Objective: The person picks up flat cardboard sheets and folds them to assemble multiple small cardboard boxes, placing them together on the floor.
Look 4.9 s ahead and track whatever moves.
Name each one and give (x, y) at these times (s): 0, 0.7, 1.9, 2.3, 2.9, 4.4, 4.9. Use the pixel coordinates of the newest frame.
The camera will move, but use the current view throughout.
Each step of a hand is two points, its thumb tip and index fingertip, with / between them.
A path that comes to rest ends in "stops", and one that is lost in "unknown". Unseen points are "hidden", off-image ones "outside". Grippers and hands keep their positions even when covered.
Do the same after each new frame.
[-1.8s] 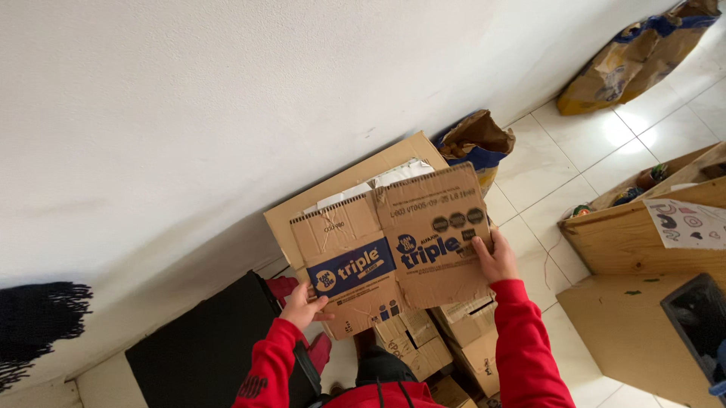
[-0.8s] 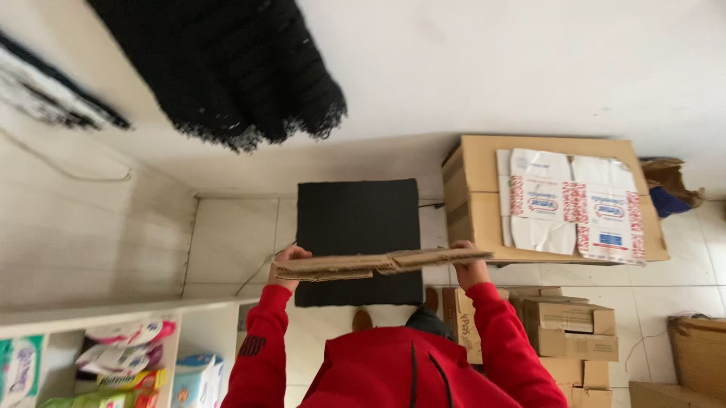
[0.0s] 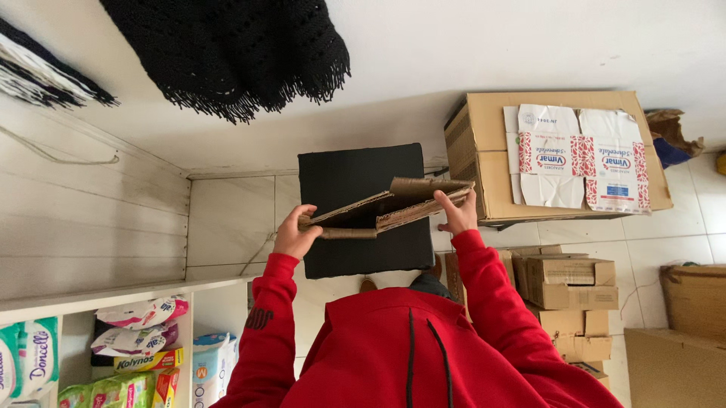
brown 'triple' cardboard box: (386, 211) (388, 217) (381, 227) (377, 226) (384, 227) stops
left hand: (322, 227)/(315, 209) (351, 236)/(343, 194) (345, 200)/(341, 183) (342, 205)/(334, 186) (345, 208)/(347, 188) (375, 219)/(368, 206) (379, 211)/(360, 201)
right hand: (434, 191)/(464, 183) (411, 255)/(426, 203) (412, 291)/(405, 281) (409, 283)/(409, 278) (401, 251)/(407, 230) (419, 203)/(426, 186) (420, 208)/(425, 191)

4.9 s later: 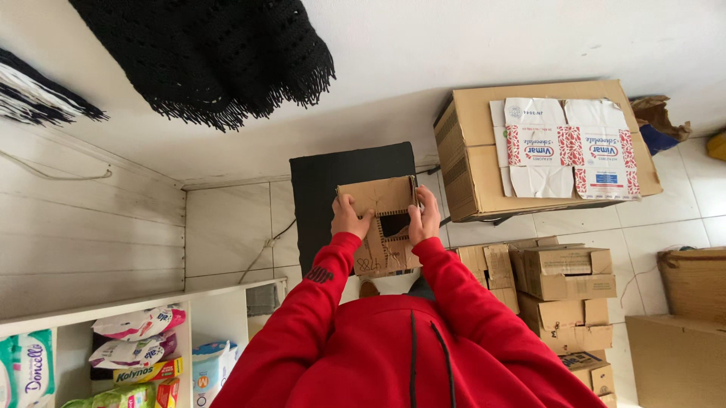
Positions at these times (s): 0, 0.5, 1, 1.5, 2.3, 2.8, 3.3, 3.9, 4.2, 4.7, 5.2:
brown 'triple' cardboard box: (380, 224) (384, 224) (383, 195) (379, 217) (379, 223) (380, 221) (379, 220) (383, 223) stops
left hand: (372, 211)/(353, 202) (360, 203)/(328, 197) (327, 202)/(337, 194) (328, 240)/(326, 220) (355, 245)/(342, 218) (385, 262)/(372, 228) (381, 258)/(371, 230) (361, 183)/(353, 198) (368, 208)/(347, 206) (368, 217)/(380, 199) (351, 217)/(349, 212)
right hand: (412, 205)/(417, 188) (399, 206)/(425, 187) (443, 189)/(427, 185) (390, 255)/(409, 223) (400, 253)/(406, 237) (383, 236)/(392, 206) (378, 209)/(391, 177) (396, 210)/(407, 180) (401, 210)/(410, 179) (399, 212)/(411, 173) (388, 211)/(415, 181)

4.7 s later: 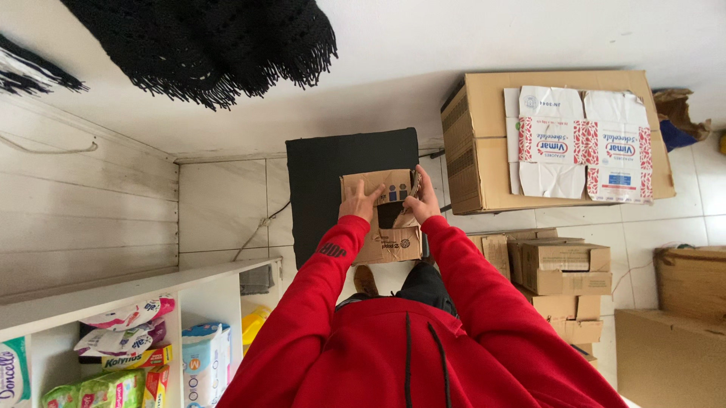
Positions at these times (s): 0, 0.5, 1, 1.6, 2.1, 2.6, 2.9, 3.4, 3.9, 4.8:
brown 'triple' cardboard box: (382, 215) (383, 216) (391, 214) (427, 219) (475, 311) (496, 386) (510, 395) (490, 308) (517, 285) (501, 292)
left hand: (368, 206)/(382, 188) (351, 206)/(349, 201) (373, 212)/(353, 207) (401, 224)/(389, 193) (440, 300)/(455, 262) (485, 362)/(493, 333) (514, 361)/(504, 342) (483, 299)/(465, 291) (505, 288)/(491, 268) (474, 303)/(460, 288)
right hand: (402, 206)/(417, 163) (390, 202)/(420, 171) (402, 210)/(420, 205) (450, 237)/(461, 220) (486, 356)/(507, 339) outside outside (521, 372)/(526, 364) (498, 402)/(505, 407) outside/(479, 402)

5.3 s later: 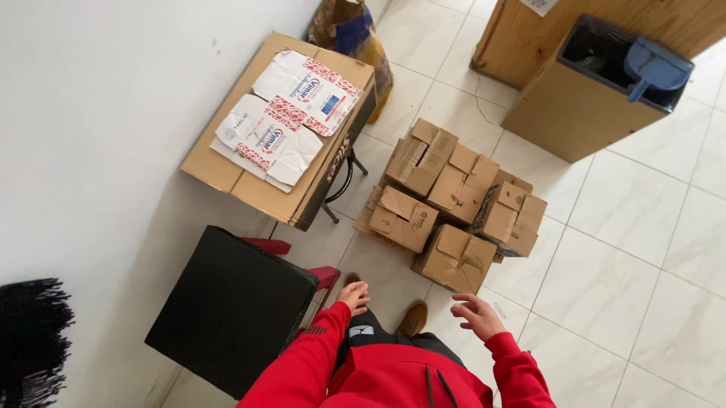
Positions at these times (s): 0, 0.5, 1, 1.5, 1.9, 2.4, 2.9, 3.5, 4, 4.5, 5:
white and red 'Vimar' cardboard box: (288, 116) (288, 116) (288, 116) (288, 116) (285, 113) (291, 119) (280, 160) (213, 273) (210, 315) (204, 322) (189, 331)
left hand: (368, 282)/(367, 281) (278, 240)/(286, 235) (242, 161)/(236, 160) (274, 135)/(233, 150) (287, 136)/(236, 143) (266, 148)/(244, 154) (228, 198)/(208, 192) (168, 342)/(161, 342) (174, 377)/(159, 383) (168, 379)/(176, 363) (159, 349)/(121, 338)
right hand: (455, 305)/(450, 299) (556, 277)/(504, 220) (675, 300)/(621, 258) (535, 87)/(482, 81) (495, 56)/(445, 53) (448, 41)/(408, 45) (337, 122)/(335, 99) (265, 231)/(265, 230) (241, 278)/(240, 244) (208, 285)/(226, 247) (216, 320)/(207, 309)

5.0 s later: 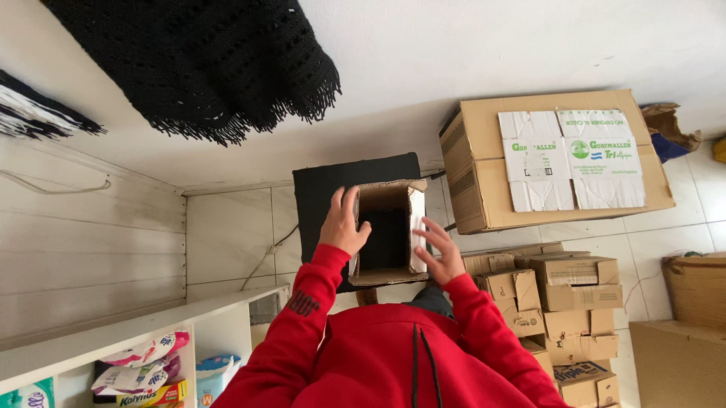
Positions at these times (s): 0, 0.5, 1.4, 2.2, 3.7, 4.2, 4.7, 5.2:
white and red 'Vimar' cardboard box: (387, 231) (384, 232) (398, 238) (397, 236) (391, 231) (392, 235) (387, 206) (382, 229)
left hand: (366, 221)/(356, 186) (357, 218)/(364, 192) (366, 231)/(372, 200) (387, 225)/(374, 208) (383, 225)/(377, 204) (383, 231)/(356, 210) (329, 216)/(342, 210) (379, 250)/(351, 226)
right hand: (413, 248)/(411, 232) (395, 287)/(401, 272) (400, 248)/(414, 228) (423, 226)/(432, 200) (407, 213)/(422, 200) (400, 220)/(415, 225) (440, 208)/(427, 210) (396, 275)/(407, 225)

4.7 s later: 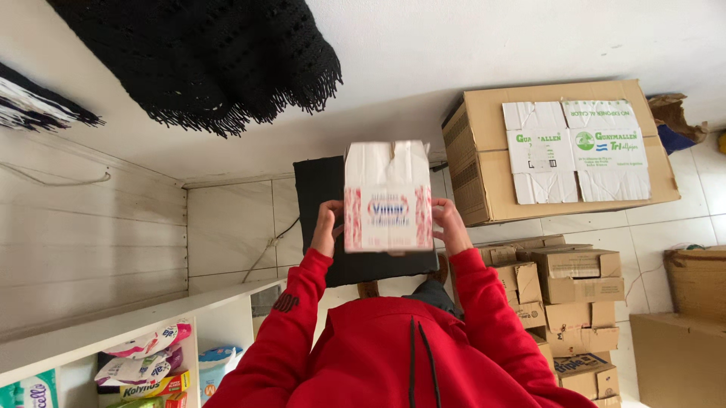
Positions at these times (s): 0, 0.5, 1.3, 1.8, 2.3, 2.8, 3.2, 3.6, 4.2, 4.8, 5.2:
white and red 'Vimar' cardboard box: (388, 198) (382, 222) (388, 221) (385, 217) (384, 218) (382, 219) (381, 221) (386, 224) (389, 229) (404, 241) (457, 260)
left hand: (329, 209)/(343, 203) (379, 243)/(352, 219) (384, 242)/(369, 214) (384, 251)/(379, 227) (382, 180)/(372, 203) (373, 200)/(363, 198) (367, 211)/(380, 189) (377, 215)/(384, 209) (372, 216)/(357, 213) (392, 234)/(378, 216) (434, 246)/(426, 224)
right hand: (442, 201)/(428, 203) (397, 268)/(409, 218) (400, 239)/(413, 221) (385, 213)/(405, 195) (400, 207)/(410, 196) (408, 204)/(414, 192) (406, 205)/(413, 193) (391, 206)/(409, 201) (392, 222)/(413, 223) (409, 242)/(428, 243) (465, 267)/(476, 266)

